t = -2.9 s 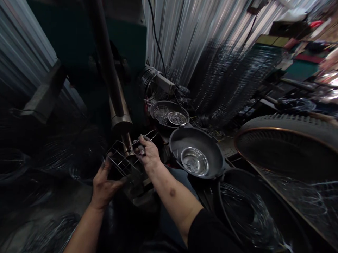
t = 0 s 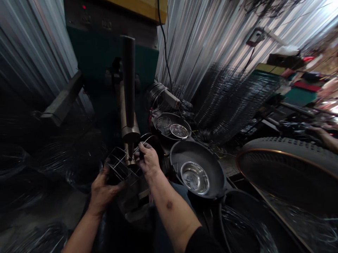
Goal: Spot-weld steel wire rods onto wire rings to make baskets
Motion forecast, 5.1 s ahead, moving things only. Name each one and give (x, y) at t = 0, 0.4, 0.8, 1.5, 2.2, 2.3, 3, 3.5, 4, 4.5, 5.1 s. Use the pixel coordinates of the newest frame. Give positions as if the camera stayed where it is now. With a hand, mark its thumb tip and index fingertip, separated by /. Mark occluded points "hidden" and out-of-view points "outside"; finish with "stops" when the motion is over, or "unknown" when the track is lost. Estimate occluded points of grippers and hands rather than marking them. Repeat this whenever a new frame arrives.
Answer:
round wire basket frame: (126, 162) (124, 164) (125, 193) (128, 164) (128, 164) (129, 164) (127, 235) (133, 243) (133, 241) (136, 237) (137, 233)
left hand: (125, 179)/(113, 161) (124, 184)/(109, 164) (121, 216)/(105, 193) (129, 185)/(112, 161) (129, 183)/(114, 161) (129, 183)/(114, 161) (117, 215)/(115, 203) (140, 226)/(135, 202) (128, 205)/(132, 200) (134, 227)/(132, 201) (130, 208)/(129, 203)
right hand: (137, 141)/(141, 145) (137, 145)/(140, 148) (143, 166)/(144, 167) (142, 142)/(145, 144) (143, 142)/(147, 145) (143, 142)/(147, 144) (126, 238)/(128, 229) (130, 251)/outside (137, 249)/(135, 235) (138, 245)/(136, 231) (138, 214)/(141, 212)

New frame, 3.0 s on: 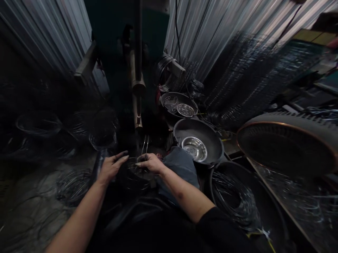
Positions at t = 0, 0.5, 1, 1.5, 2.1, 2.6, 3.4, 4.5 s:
round wire basket frame: (134, 167) (139, 172) (138, 171) (140, 170) (142, 171) (140, 172) stops
left hand: (127, 155)/(126, 152) (143, 161)/(141, 152) (135, 150)/(139, 151) (140, 163)/(139, 153) (137, 155)/(136, 155) (133, 154)/(133, 155) (135, 165)/(132, 155) (147, 155)/(145, 153)
right hand: (134, 165)/(135, 164) (136, 176)/(138, 177) (141, 173)/(140, 168) (142, 172)/(141, 166) (143, 159)/(145, 158) (143, 160)/(145, 158) (153, 163)/(151, 155) (145, 166)/(143, 163)

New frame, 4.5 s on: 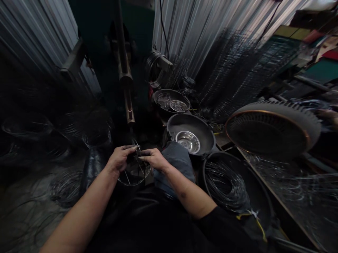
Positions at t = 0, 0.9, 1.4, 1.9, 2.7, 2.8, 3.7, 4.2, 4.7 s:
round wire basket frame: (133, 166) (133, 161) (129, 156) (133, 162) (132, 166) (128, 166) (133, 170) (136, 168) (138, 167)
left hand: (139, 148)/(137, 146) (122, 141)/(123, 142) (111, 134)/(113, 138) unknown
right hand: (138, 158)/(135, 156) (147, 158)/(146, 156) (153, 157)/(153, 156) (149, 161)/(150, 160) (139, 157)/(138, 152) (140, 157)/(140, 152) (145, 142)/(144, 138) (146, 141)/(144, 137) (147, 135)/(142, 131)

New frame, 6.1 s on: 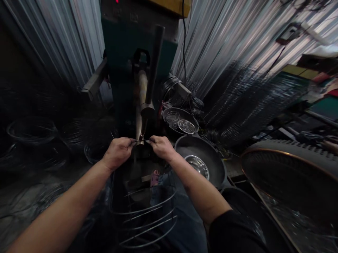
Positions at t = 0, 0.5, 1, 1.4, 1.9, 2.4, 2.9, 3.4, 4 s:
round wire basket frame: (144, 198) (144, 191) (144, 191) (144, 190) (143, 191) (143, 189) (141, 190) (137, 186) (138, 187)
left hand: (136, 142)/(138, 142) (133, 138)/(137, 138) (133, 140)/(137, 140) (133, 140)/(138, 139) (134, 139)/(138, 140) (133, 139)/(137, 139) (135, 138)/(137, 139) (131, 139)/(129, 135) (132, 139)/(129, 135)
right hand: (148, 142)/(148, 145) (147, 138)/(146, 140) (148, 139)/(146, 140) (148, 139)/(147, 140) (149, 139)/(147, 139) (149, 139)/(147, 139) (147, 138)/(147, 140) (148, 137)/(146, 136) (147, 136)/(148, 139)

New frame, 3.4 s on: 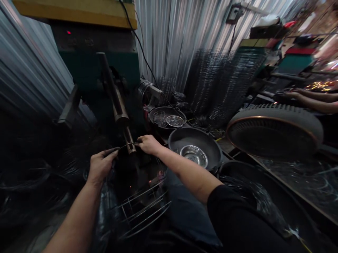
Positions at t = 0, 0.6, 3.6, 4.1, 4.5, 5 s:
round wire basket frame: (138, 193) (139, 194) hidden (129, 185) (125, 178) (124, 165)
short steel wire rod: hidden hidden hidden (143, 169) (137, 167) (134, 151)
right hand: (136, 145)/(134, 144) (135, 144)/(137, 146) (191, 154)/(192, 157) (143, 170)/(145, 172) (138, 167)/(140, 170) (134, 153)/(137, 156)

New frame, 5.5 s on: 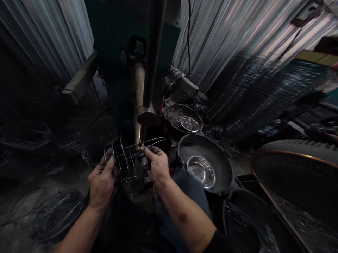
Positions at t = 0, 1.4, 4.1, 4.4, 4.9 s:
round wire basket frame: (128, 160) (125, 157) (120, 202) (125, 192) (120, 187)
left hand: (116, 156)/(112, 151) (113, 154)/(111, 148) (107, 200)/(108, 190) (108, 195)/(109, 189) (109, 191)/(104, 180)
right hand: (144, 148)/(146, 151) (153, 146)/(147, 142) (204, 174)/(203, 176) (201, 186)/(201, 187) (146, 178)/(147, 177)

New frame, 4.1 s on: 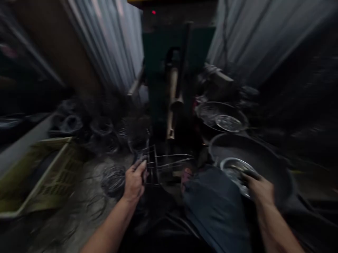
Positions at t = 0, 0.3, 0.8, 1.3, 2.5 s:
round wire basket frame: (155, 167) (159, 162) (155, 158) (158, 144) (156, 138)
short steel wire rod: hidden hidden (173, 150) (174, 135) (177, 128)
left hand: (148, 161)/(148, 158) (149, 159)/(149, 158) (149, 157)/(146, 151) (150, 143)/(147, 139) (149, 130)/(148, 130)
right hand: (239, 171)/(239, 174) (232, 179)/(232, 181) (175, 153)/(176, 155) (174, 139)/(177, 141) (183, 129)/(179, 127)

